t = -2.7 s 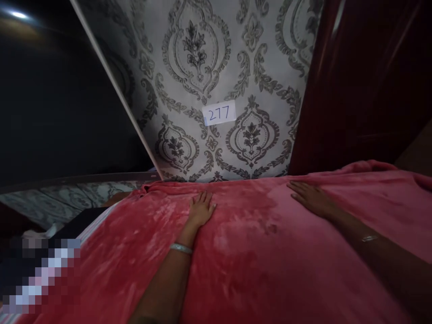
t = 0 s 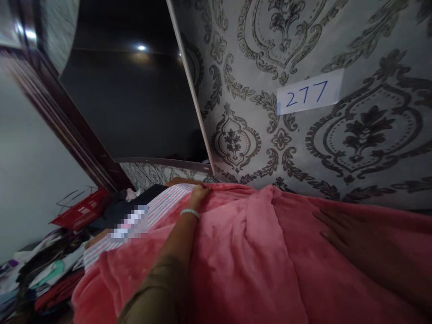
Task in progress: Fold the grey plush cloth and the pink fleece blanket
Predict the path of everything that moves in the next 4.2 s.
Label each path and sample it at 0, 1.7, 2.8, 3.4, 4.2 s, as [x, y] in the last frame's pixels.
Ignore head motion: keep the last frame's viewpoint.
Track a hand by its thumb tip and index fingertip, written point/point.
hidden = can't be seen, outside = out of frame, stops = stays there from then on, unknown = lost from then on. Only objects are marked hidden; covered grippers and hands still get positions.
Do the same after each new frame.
pink fleece blanket: [270, 257] [274, 259] hidden [277, 264] [295, 295]
left hand: [209, 185]/[205, 185] [211, 182]/[212, 176] unknown

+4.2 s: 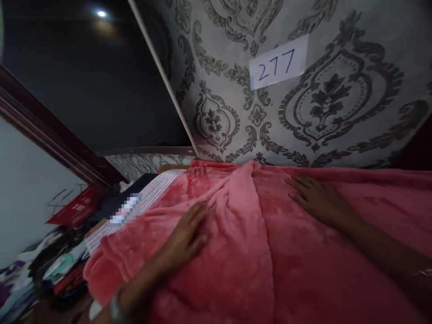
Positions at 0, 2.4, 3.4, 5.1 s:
pink fleece blanket: [263, 243] hidden [332, 252] [357, 237]
right hand: [291, 192]/[285, 181] [291, 194]/[285, 181] [324, 171]/[308, 166] [387, 157]/[373, 157]

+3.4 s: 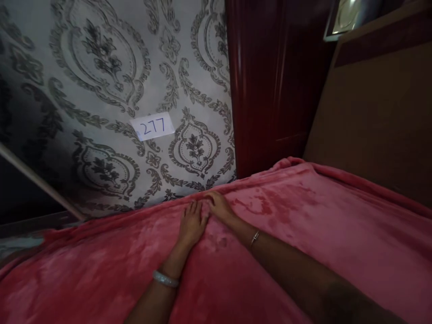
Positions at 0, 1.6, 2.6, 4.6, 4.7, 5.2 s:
pink fleece blanket: [233, 261] [242, 237] hidden [242, 229] [242, 229] [244, 232]
left hand: [205, 213]/[202, 203] [210, 215]/[212, 203] stops
right hand: [212, 198]/[204, 197] [235, 180]/[232, 181] unknown

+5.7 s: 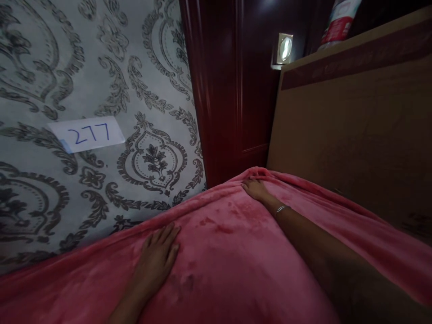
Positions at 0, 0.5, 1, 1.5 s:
pink fleece blanket: [216, 261] [216, 264] [215, 270] [213, 271]
left hand: [175, 243]/[180, 228] [173, 243]/[173, 227] [173, 245]/[166, 227] [174, 244]/[167, 227]
right hand: [244, 184]/[244, 186] [244, 183]/[244, 183] [233, 190]/[229, 191] [220, 201]/[216, 199]

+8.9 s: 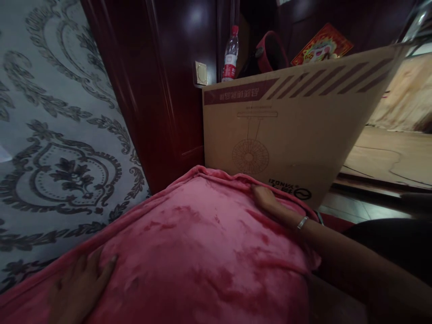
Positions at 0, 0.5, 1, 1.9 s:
pink fleece blanket: [179, 257] [178, 261] [173, 269] outside
right hand: [254, 191]/[250, 194] [265, 197]/[265, 199] [278, 197]/[281, 200] [280, 218]/[272, 205]

